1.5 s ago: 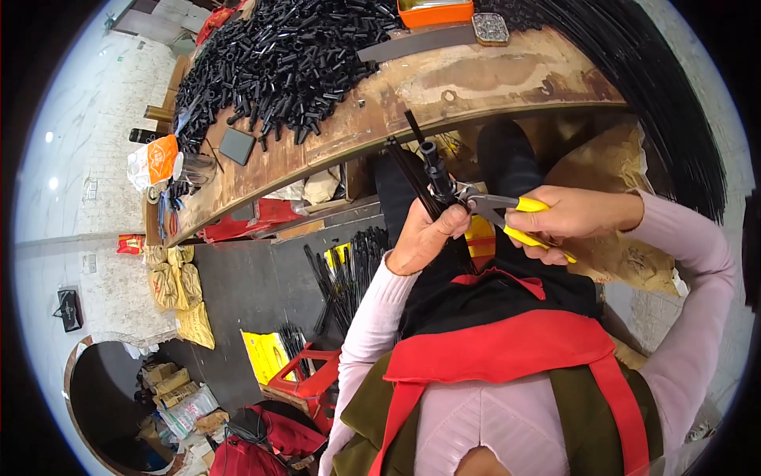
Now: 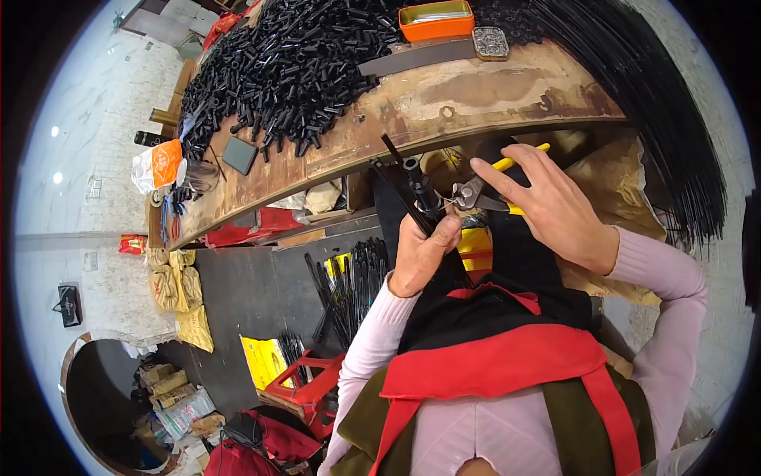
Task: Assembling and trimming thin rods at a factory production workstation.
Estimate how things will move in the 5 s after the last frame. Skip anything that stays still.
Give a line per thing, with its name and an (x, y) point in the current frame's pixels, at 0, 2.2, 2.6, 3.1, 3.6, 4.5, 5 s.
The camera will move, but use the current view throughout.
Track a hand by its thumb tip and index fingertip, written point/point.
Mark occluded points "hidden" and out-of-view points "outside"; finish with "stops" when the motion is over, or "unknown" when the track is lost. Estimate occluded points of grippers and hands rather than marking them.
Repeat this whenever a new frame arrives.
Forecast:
bundle of thin black rods with plastic hub: (422, 200) (417, 199) (435, 214) (424, 189) (419, 192) (395, 203) (399, 215)
yellow-handled cutting pliers: (493, 189) (488, 199) (491, 209) (489, 192) (483, 192) (471, 227) (476, 247)
left hand: (454, 215)/(452, 227) (445, 215)/(446, 214) (457, 214)/(456, 217) (453, 192)/(456, 169) (448, 194)/(455, 177) (425, 226)/(429, 209) (429, 239)/(433, 221)
right hand: (528, 198)/(482, 163) (522, 227)/(514, 178) (505, 227)/(509, 189) (505, 222)/(503, 180) (499, 222)/(500, 188) (471, 247)/(473, 253) (476, 252)/(474, 272)

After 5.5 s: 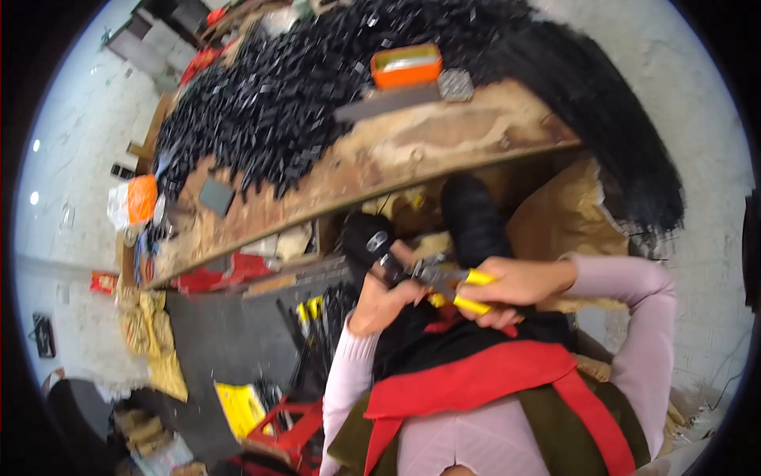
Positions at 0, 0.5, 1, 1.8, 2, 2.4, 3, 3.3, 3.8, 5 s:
bundle of thin black rods with plastic hub: (389, 264) (409, 210) (404, 216) (396, 255) (406, 262) (408, 258) (406, 247) (402, 238) (421, 217) (385, 236)
yellow-handled cutting pliers: (458, 286) (456, 80) (453, 60) (466, 212) (475, 244) (471, 238) (463, 229) (436, 241) (477, 190) (452, 251)
left hand: (419, 277)/(413, 268) (422, 206)/(429, 200) (419, 211)/(428, 209) (387, 257)/(417, 216) (396, 263)/(433, 225) (398, 259)/(438, 228) (405, 251)/(438, 222) (418, 247)/(429, 256) (425, 220)/(450, 207) (385, 242)/(421, 240)
right hand: (460, 295)/(475, 317) (473, 95)/(467, 87) (458, 78)/(463, 79) (446, 244)/(445, 235) (445, 260)/(444, 249) (443, 255)/(442, 248) (440, 246)/(434, 232) (436, 245)/(432, 236) (464, 205)/(463, 192) (466, 266)/(463, 258)

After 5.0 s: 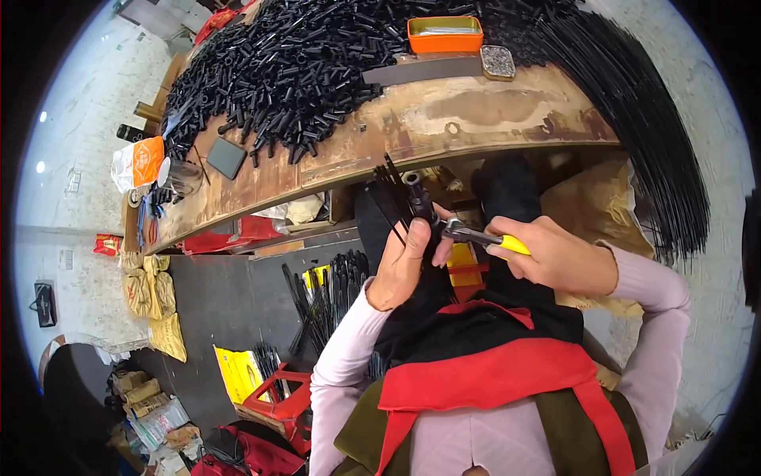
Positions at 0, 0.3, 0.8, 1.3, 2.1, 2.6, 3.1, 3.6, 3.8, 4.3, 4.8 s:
bundle of thin black rods with plastic hub: (414, 212) (415, 216) (408, 214) (443, 249) (417, 217) (365, 217) (486, 206) (463, 244) (466, 243) (473, 229) (467, 259)
yellow-handled cutting pliers: (493, 240) (496, 247) (487, 248) (491, 288) (491, 225) (557, 101) stops
left hand: (415, 220)/(451, 220) (415, 225)/(453, 224) (404, 219)/(450, 225) (422, 242)/(464, 242) (405, 203)/(441, 204) (239, 224)/(265, 200) (432, 209)/(456, 209) (453, 228)/(459, 212) (462, 222)/(457, 208) (475, 211)/(461, 207) (469, 244)/(466, 230)
right hand: (497, 254)/(494, 245) (497, 257)/(478, 235) (493, 264)/(478, 257) (507, 296)/(510, 271) (500, 231)/(501, 207) (495, 302)/(475, 288) (576, 233)/(586, 191) (462, 230)/(453, 203) (466, 223)/(460, 201) (475, 212)/(494, 197) (488, 247)/(495, 222)

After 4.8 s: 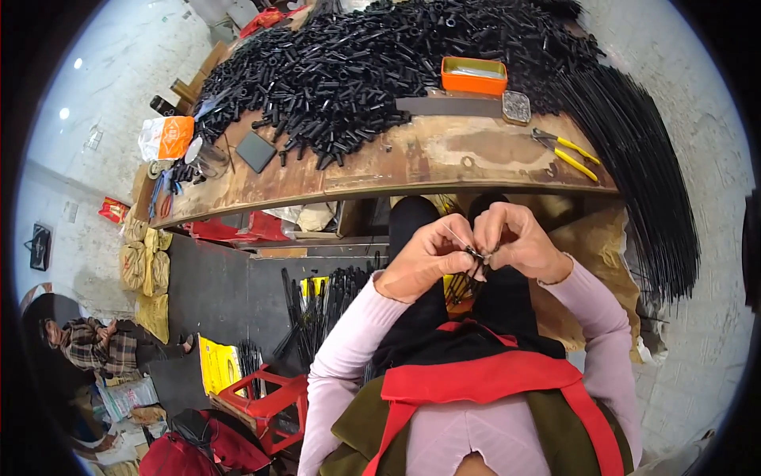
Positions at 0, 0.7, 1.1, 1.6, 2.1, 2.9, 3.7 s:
bundle of thin black rods with plastic hub: (467, 274) (468, 229) (470, 236) (484, 233) (492, 273) stops
small black plastic cap: hidden hidden (539, 105) (515, 190) (525, 218) (530, 224) (530, 226)
left hand: (471, 260)/(469, 249) (468, 213)/(458, 216) (472, 223)/(470, 220) (506, 227)/(513, 205) (514, 254)/(521, 228) (517, 250)/(522, 232) (511, 246)/(514, 231)
right hand: (486, 266)/(495, 245) (547, 154)/(541, 145) (542, 111)/(540, 102) (529, 197)/(522, 174) (535, 228)/(532, 213) (543, 224)/(535, 218) (533, 246)/(544, 225)

